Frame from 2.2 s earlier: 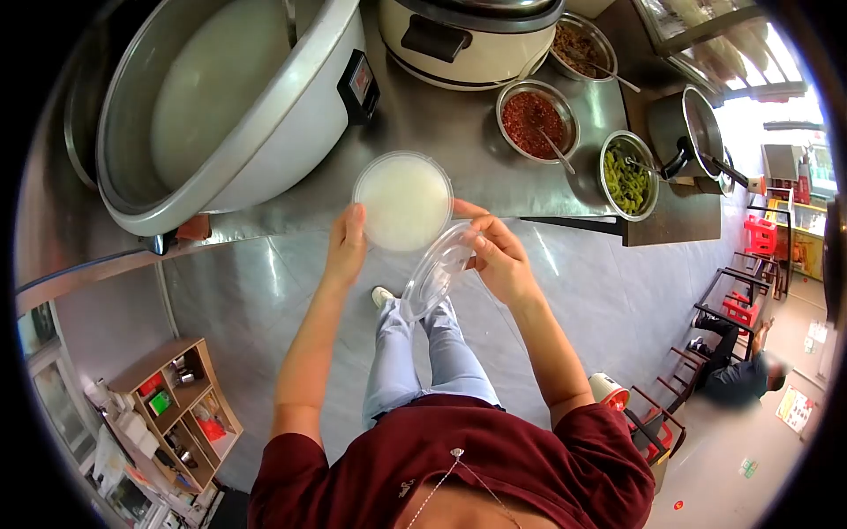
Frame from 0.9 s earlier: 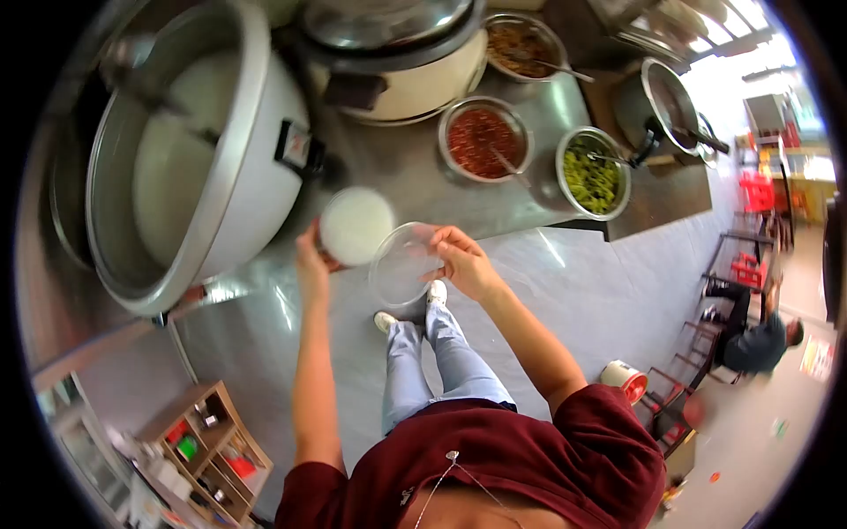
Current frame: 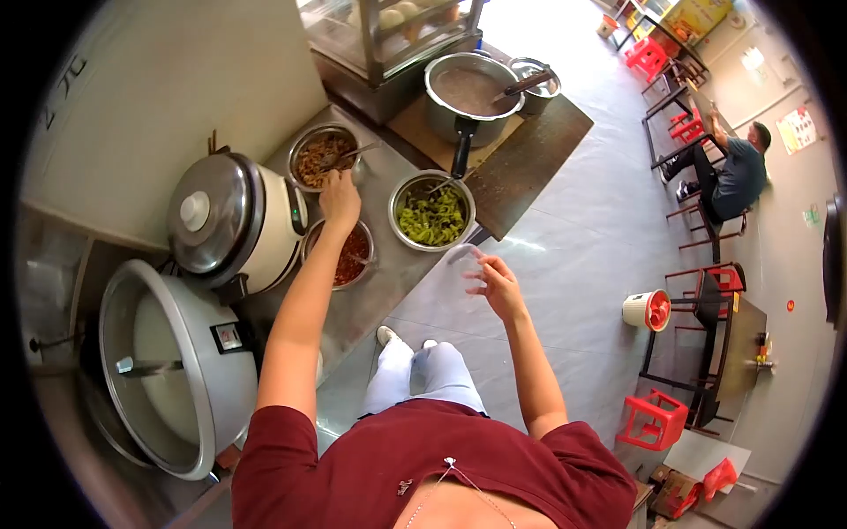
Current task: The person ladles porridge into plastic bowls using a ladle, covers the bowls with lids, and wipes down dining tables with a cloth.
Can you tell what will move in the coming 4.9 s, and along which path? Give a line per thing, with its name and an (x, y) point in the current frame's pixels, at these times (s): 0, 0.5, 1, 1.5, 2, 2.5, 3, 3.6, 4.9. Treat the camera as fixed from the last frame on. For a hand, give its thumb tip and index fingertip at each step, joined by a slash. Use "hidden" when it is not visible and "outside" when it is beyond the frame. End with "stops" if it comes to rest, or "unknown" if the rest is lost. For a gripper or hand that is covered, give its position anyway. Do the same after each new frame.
clear plastic lid: (459, 270) (443, 253) (427, 247) (433, 254) (470, 288) (412, 353) (284, 500) outside (457, 322)
orange cleaning cloth: (229, 458) (229, 458) (229, 458) (229, 458) (229, 458) (229, 458) (229, 458) (211, 463) (498, 195)
left hand: (351, 184)/(348, 174) (366, 174)/(364, 167) (382, 172)/(380, 165) (354, 204)/(344, 191) (322, 270)/(309, 277) (383, 377)/(379, 355) (325, 500)/(270, 500) outside/(288, 522) (468, 334)/(427, 289)
right hand: (487, 265)/(481, 262) (472, 244)/(467, 243) (459, 235)/(453, 234) (465, 240)/(458, 237) (482, 279)/(479, 279) (424, 336)/(417, 339) (282, 493)/(285, 492) (229, 478)/(226, 476) (480, 212)/(480, 184)

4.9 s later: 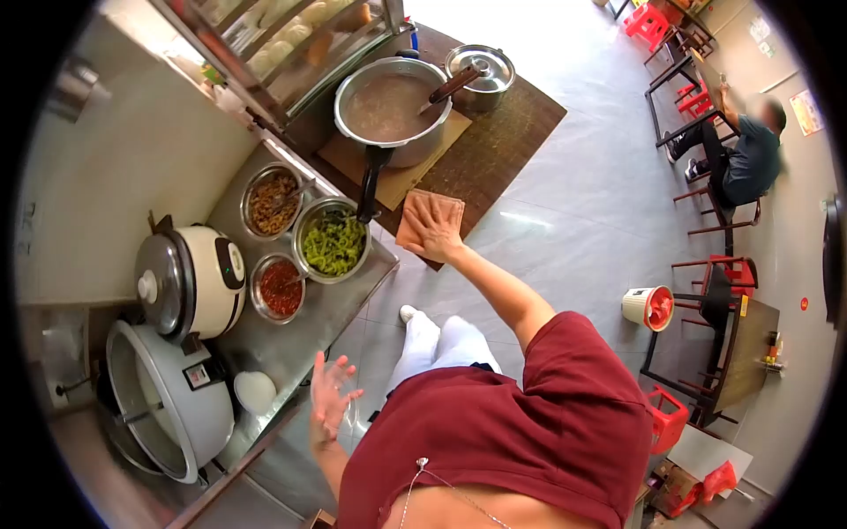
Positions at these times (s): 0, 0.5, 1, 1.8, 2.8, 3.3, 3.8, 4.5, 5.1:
clear plastic lid: (333, 394) (404, 261) (470, 222) (525, 142) (573, 186) (566, 59) (501, 35) (432, 3) outside
orange cleaning cloth: (430, 222) (491, 147) (531, 95) (427, 61) (451, 53) (417, 39) (372, 19) (312, 4) outside
left hand: (322, 418)/(322, 353) (397, 254)/(385, 237) (474, 207)/(435, 205) (528, 117)/(478, 157) (583, 174)/(530, 195) (581, 48)/(532, 70) (507, 30)/(494, 35) (452, 3)/outside outside
right hand: (408, 246)/(408, 213) (475, 158)/(474, 136) (519, 103)/(514, 88) (441, 72)/(424, 75) (453, 66)/(435, 58) (420, 48)/(402, 43) (376, 26)/(360, 22) (310, 7)/(301, 5) (345, 1)/outside

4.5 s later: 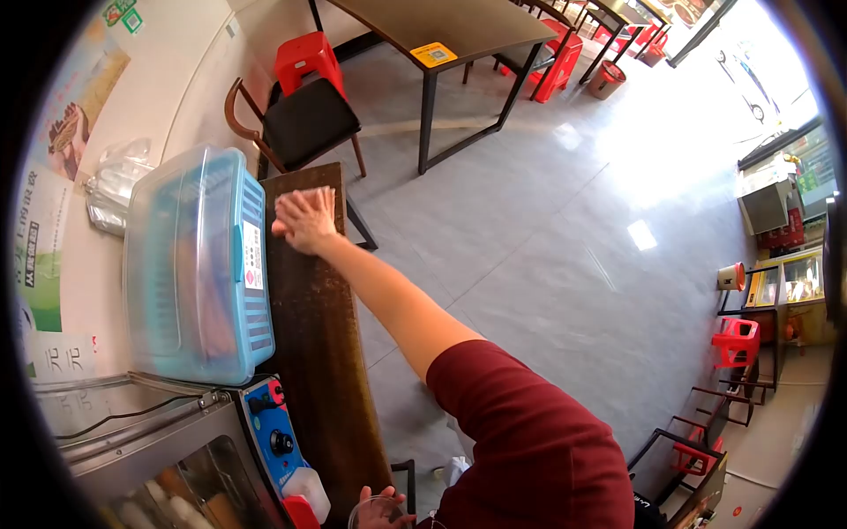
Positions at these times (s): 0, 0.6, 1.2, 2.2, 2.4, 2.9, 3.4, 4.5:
clear plastic lid: (379, 514) outside outside (715, 100) (725, 87) (707, 65) (699, 41) (683, 19)
orange cleaning cloth: (303, 212) (344, 263) (576, 422) (705, 188) (707, 181) (705, 126) (703, 109) (693, 74)
left hand: (413, 518)/(404, 494) outside/(415, 517) outside/(498, 519) (720, 84)/(709, 94) (727, 72)/(723, 86) (707, 51)/(702, 62) (697, 30)/(698, 41) (682, 11)/(681, 16)
right hand: (285, 234)/(278, 207) (335, 286)/(325, 261) (607, 396)/(579, 399) (715, 195)/(707, 187) (716, 186)/(709, 177) (713, 130)/(707, 125) (709, 112)/(704, 110) (696, 75)/(693, 75)

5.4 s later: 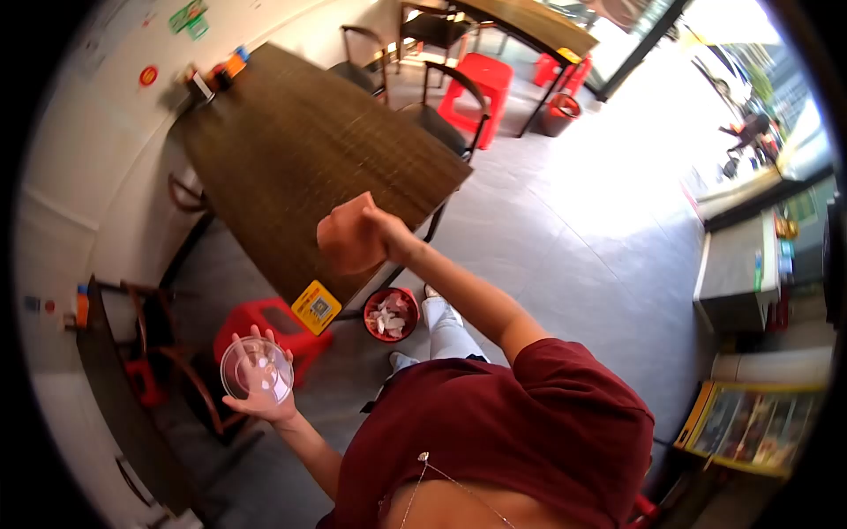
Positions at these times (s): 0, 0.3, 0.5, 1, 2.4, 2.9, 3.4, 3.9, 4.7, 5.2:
clear plastic lid: (257, 372) (275, 354) (289, 348) (288, 336) (277, 340) (273, 285) (273, 294) (277, 263) (298, 306) (394, 353)
orange cleaning cloth: (349, 235) (362, 220) (360, 223) (381, 205) (359, 121) (337, 152) (226, 204) (214, 148) (350, 109) (439, 190)
left hand: (224, 399)/(238, 332) (245, 380)/(254, 330) (259, 368)/(265, 326) (256, 345)/(273, 311) (249, 356)/(259, 333) (244, 292)/(258, 285) (250, 299)/(260, 302) (252, 261)/(266, 272) (276, 308)/(285, 301) (375, 366)/(360, 326)
right hand: (368, 209)/(356, 209) (360, 211)/(365, 183) (344, 236)/(346, 206) (371, 210)/(371, 187) (343, 131)/(351, 109) (342, 166)/(326, 147) (231, 215)/(216, 205) (211, 161)/(203, 153) (347, 117)/(349, 97) (436, 208)/(438, 178)

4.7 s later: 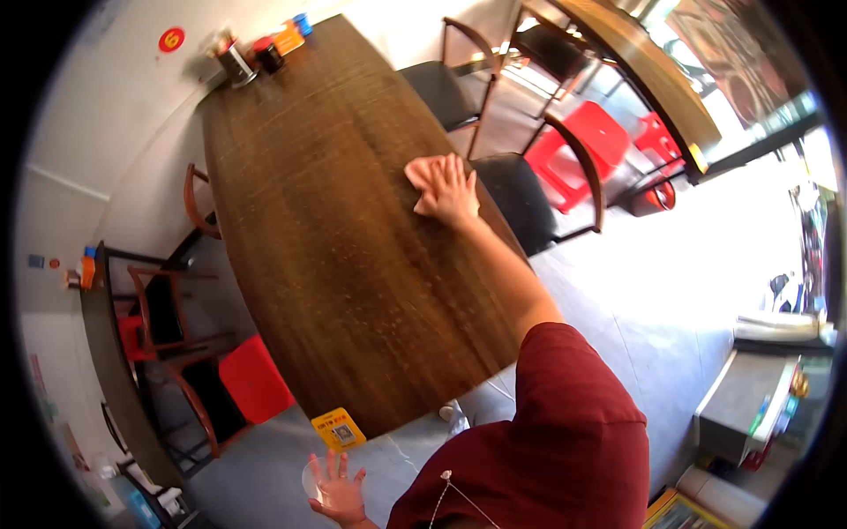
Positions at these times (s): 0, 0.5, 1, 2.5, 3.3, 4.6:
clear plastic lid: (328, 481) outside (663, 426) (760, 189) (726, 136) (712, 120)
orange cleaning cloth: (434, 183) (516, 352) (669, 404) (739, 217) (712, 134) (674, 77)
left hand: (309, 499)/(312, 455) outside/(391, 524) (671, 442)/(667, 390) (769, 180)/(748, 170) (735, 126)/(709, 124) (717, 108)/(698, 110)
right hand: (427, 193)/(438, 162) (505, 368)/(521, 342) (670, 395)/(668, 401) (743, 215)/(739, 212) (708, 138)/(708, 129) (673, 81)/(669, 71)

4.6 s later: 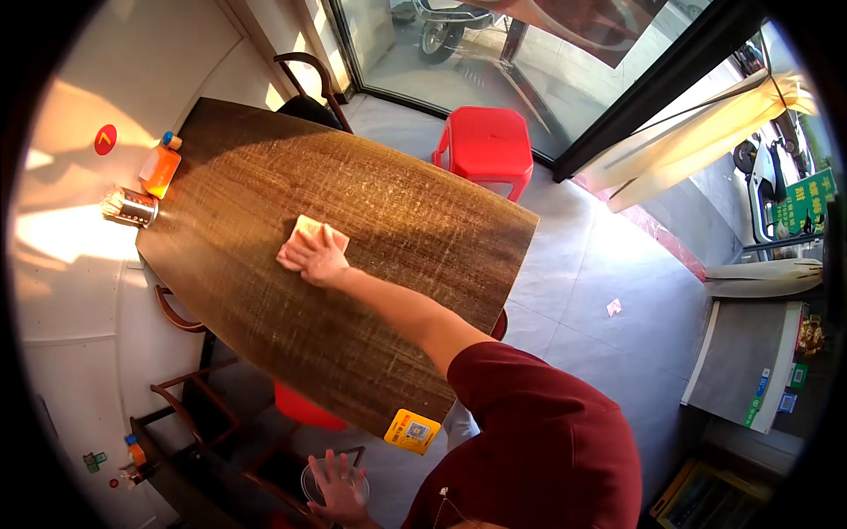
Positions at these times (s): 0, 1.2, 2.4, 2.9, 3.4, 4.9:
clear plastic lid: (333, 484) (297, 433) (296, 438) (324, 485) outside outside
orange cleaning cloth: (312, 245) (336, 298) (196, 205) (373, 142) (462, 277) outside
left hand: (305, 501)/(310, 458) (275, 437)/(274, 435) (276, 454)/(281, 431) (301, 498)/(306, 474) outside/(333, 524) outside
right hand: (306, 278)/(289, 257) (351, 316)/(324, 304) (195, 216)/(187, 207) (368, 159)/(361, 134) (443, 284)/(432, 259) outside

